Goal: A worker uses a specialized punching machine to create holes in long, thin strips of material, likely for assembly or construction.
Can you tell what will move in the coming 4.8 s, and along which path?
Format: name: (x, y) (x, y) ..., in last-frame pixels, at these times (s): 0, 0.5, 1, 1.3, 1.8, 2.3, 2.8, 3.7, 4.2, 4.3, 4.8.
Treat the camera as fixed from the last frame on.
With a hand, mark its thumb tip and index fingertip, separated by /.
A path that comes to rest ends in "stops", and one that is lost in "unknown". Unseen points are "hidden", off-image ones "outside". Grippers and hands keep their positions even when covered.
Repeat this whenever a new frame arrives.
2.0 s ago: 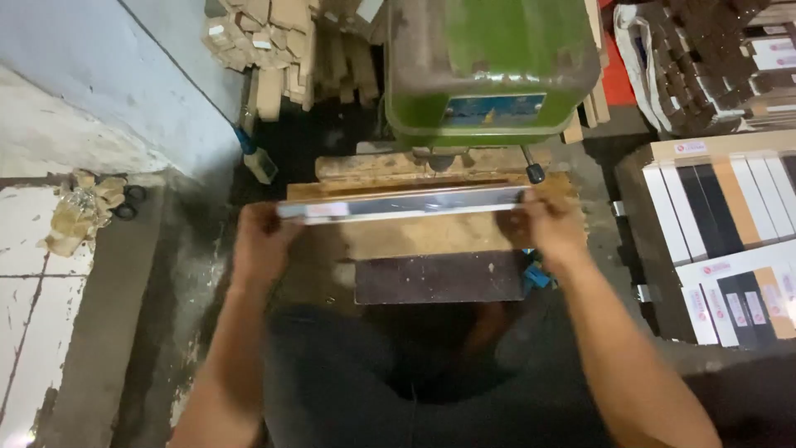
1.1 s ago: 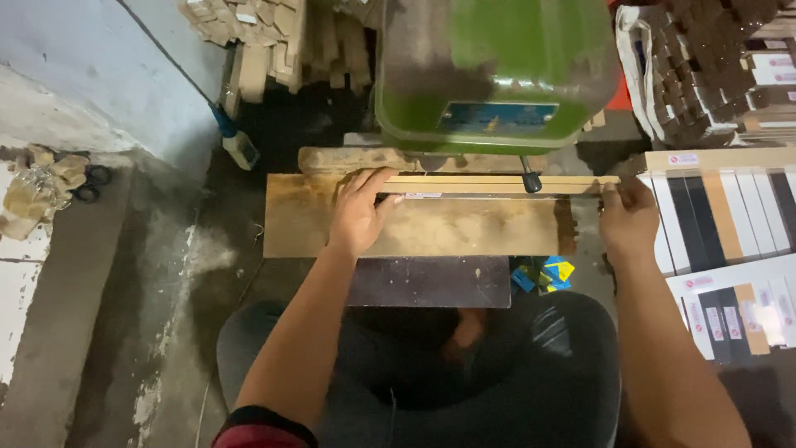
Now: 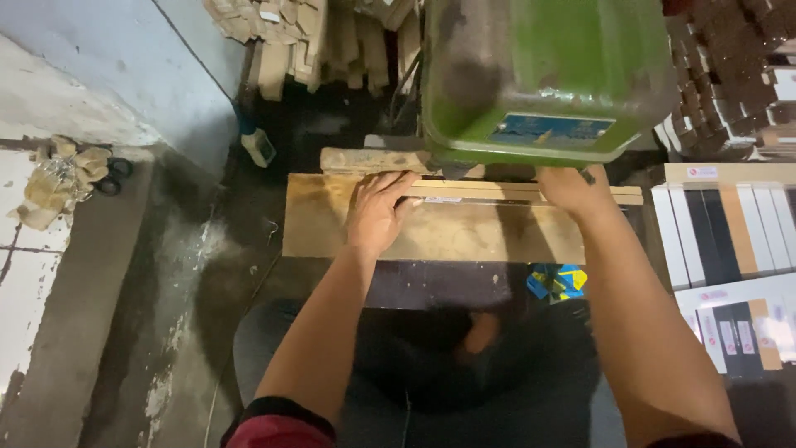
pair of long wooden strips with a dark glossy face: (520, 192) (520, 189) (522, 183) (520, 183) (524, 183) (525, 182) (514, 194) (364, 187) stops
machine feed lever with black knobs: (566, 178) (558, 188) (558, 188) (559, 189) (565, 180) (558, 190) (554, 187) (554, 187) (554, 187) (554, 187) (548, 182)
left hand: (414, 202)/(420, 178) (416, 201)/(413, 174) (413, 188)/(406, 171) (407, 188)/(406, 171) (411, 190)/(406, 173) (404, 190)/(404, 172) (408, 198)/(399, 181) (425, 209)/(427, 173) (442, 199)/(434, 172) stops
right hand: (551, 180)/(551, 175) (539, 223)/(539, 221) (538, 208)/(535, 191) (571, 187)/(559, 207) (543, 161)/(537, 160) (584, 191)/(562, 206) (614, 218)/(609, 195) (466, 202)/(479, 176) (472, 203)/(487, 173) (485, 200)/(498, 176) (540, 180)/(534, 183)

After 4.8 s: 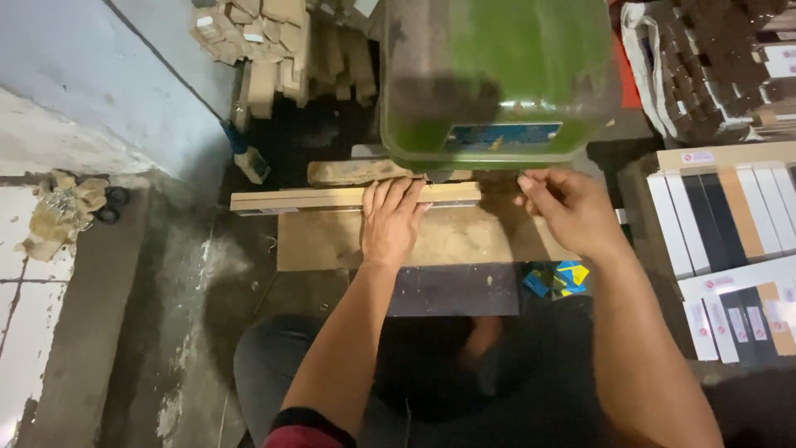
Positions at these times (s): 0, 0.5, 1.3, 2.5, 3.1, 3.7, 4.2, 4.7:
pair of long wooden strips with a dark glossy face: (356, 198) (357, 198) (355, 190) (356, 190) (372, 231) outside outside outside
machine feed lever with black knobs: (532, 183) (558, 171) (532, 190) (540, 187) stops
left hand: (430, 204)/(421, 181) (430, 204)/(422, 182) (428, 200)/(424, 176) (424, 202)/(425, 174) (377, 240)/(397, 209) outside outside outside
right hand: (524, 182)/(520, 185) (519, 165)/(515, 165) (538, 188)/(527, 190) (577, 222)/(549, 215) (520, 296)/(509, 275) outside outside outside

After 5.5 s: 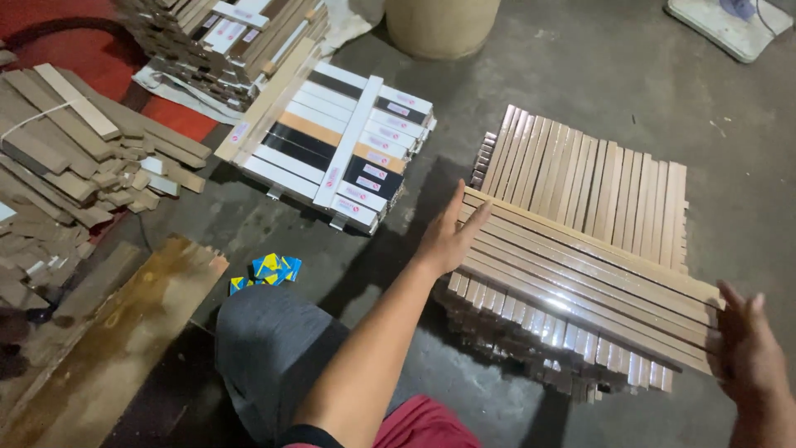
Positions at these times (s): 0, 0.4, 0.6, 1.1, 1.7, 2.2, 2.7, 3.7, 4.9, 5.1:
pair of long wooden strips with a dark glossy face: (591, 243) (593, 237) (592, 239) (559, 236) (499, 215) hidden hidden hidden hidden hidden
light wooden strip with a pink-and-white label: (266, 100) (266, 100) (266, 100) (266, 100) (266, 100) (262, 92) (280, 96) (239, 126) (67, 381) (58, 377)
left hand: (486, 204)/(462, 178) (481, 209)/(467, 185) (480, 210)/(463, 187) (450, 218)/(440, 189) (191, 311)/(193, 296) (137, 356)/(132, 343) (124, 352)/(126, 341) (210, 217)/(221, 218) outside outside
right hand: (763, 294)/(718, 280) (738, 286)/(707, 278) (732, 276)/(717, 304) (628, 187)/(630, 182) (253, 149)/(289, 168) (203, 144)/(264, 129) (252, 157)/(266, 149) (219, 182)/(252, 191) (155, 268)/(165, 264) (159, 262)/(170, 265)

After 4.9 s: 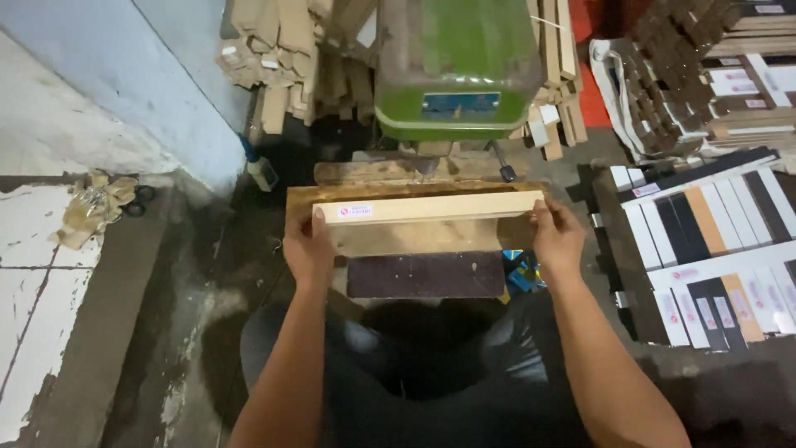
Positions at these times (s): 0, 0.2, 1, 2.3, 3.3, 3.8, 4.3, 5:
light wooden strip with a pink-and-white label: (429, 207) (417, 193) (422, 183) stops
machine feed lever with black knobs: (507, 173) (507, 173) (507, 173) (507, 173) (507, 173) (496, 165) (513, 153) (537, 123)
left hand: (320, 212)/(318, 218) (312, 205)/(309, 204) (320, 187)/(314, 186) (317, 190)/(312, 182) (390, 194)/(380, 180) (407, 197)/(409, 187) (406, 196)/(407, 185) (400, 197)/(406, 181)
right hand: (540, 202)/(540, 203) (528, 193)/(525, 200) (533, 188)/(529, 187) (531, 187)/(532, 184) (536, 181)/(536, 181) (496, 168)/(494, 179) (486, 85)/(472, 97) (534, 130)/(533, 105)

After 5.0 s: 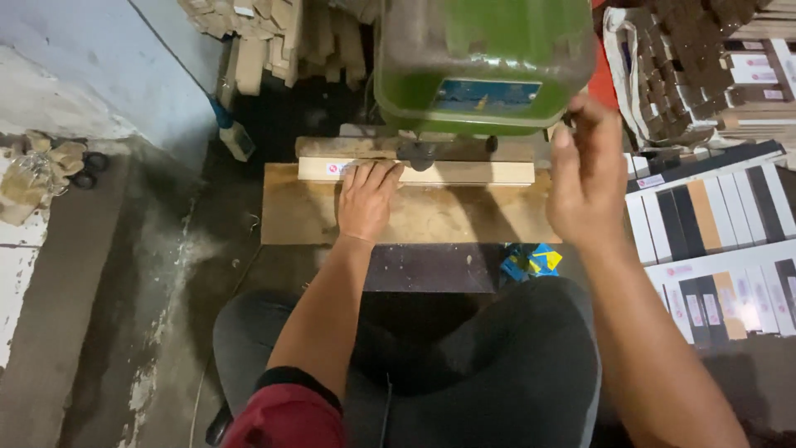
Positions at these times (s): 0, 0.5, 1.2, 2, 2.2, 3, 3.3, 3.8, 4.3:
light wooden strip with a pink-and-white label: (417, 173) (419, 171) (419, 173) (419, 173) (418, 173) (418, 171) (454, 176) (470, 174) (470, 174)
machine feed lever with black knobs: (567, 123) (546, 139) (599, 85) (542, 145) (513, 151) (518, 167) stops
left hand: (393, 183)/(400, 166) (397, 179)/(402, 164) (384, 188)/(402, 169) (396, 183)/(402, 172) (397, 184)/(402, 172) (306, 170)/(296, 169) (333, 173)/(331, 176) (357, 172)/(356, 171) (365, 174)/(354, 159)
right hand: (563, 132)/(563, 100) (550, 162)/(550, 139) (589, 92)/(588, 68) (525, 102)/(523, 104) (532, 150)/(519, 157) (535, 183)/(537, 188) (568, 180)/(564, 186) (583, 183)/(579, 187) (583, 173)/(590, 173)

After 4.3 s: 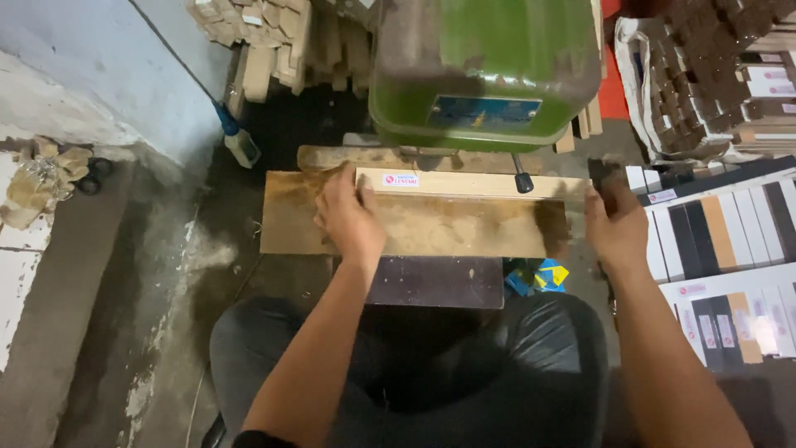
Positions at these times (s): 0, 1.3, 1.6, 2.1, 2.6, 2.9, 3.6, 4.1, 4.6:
machine feed lever with black knobs: (524, 182) (526, 180) (582, 119) (551, 155) (549, 150) (586, 117) (546, 148) (519, 179) (519, 179)
left hand: (367, 183)/(356, 168) (401, 209)/(406, 178) (402, 210)/(406, 179) (404, 208)/(410, 179) (404, 209)/(410, 180) (402, 207)/(410, 183) (407, 200)/(412, 182) (383, 192)/(379, 173) (364, 185)/(370, 184)
right hand: (592, 187)/(599, 186) (548, 44)/(554, 13) (585, 116)/(572, 96) (561, 177)/(553, 157) (559, 164)/(555, 149) (582, 120)/(586, 94) (533, 94)/(543, 74) (586, 175)/(590, 164) (603, 191)/(596, 199)

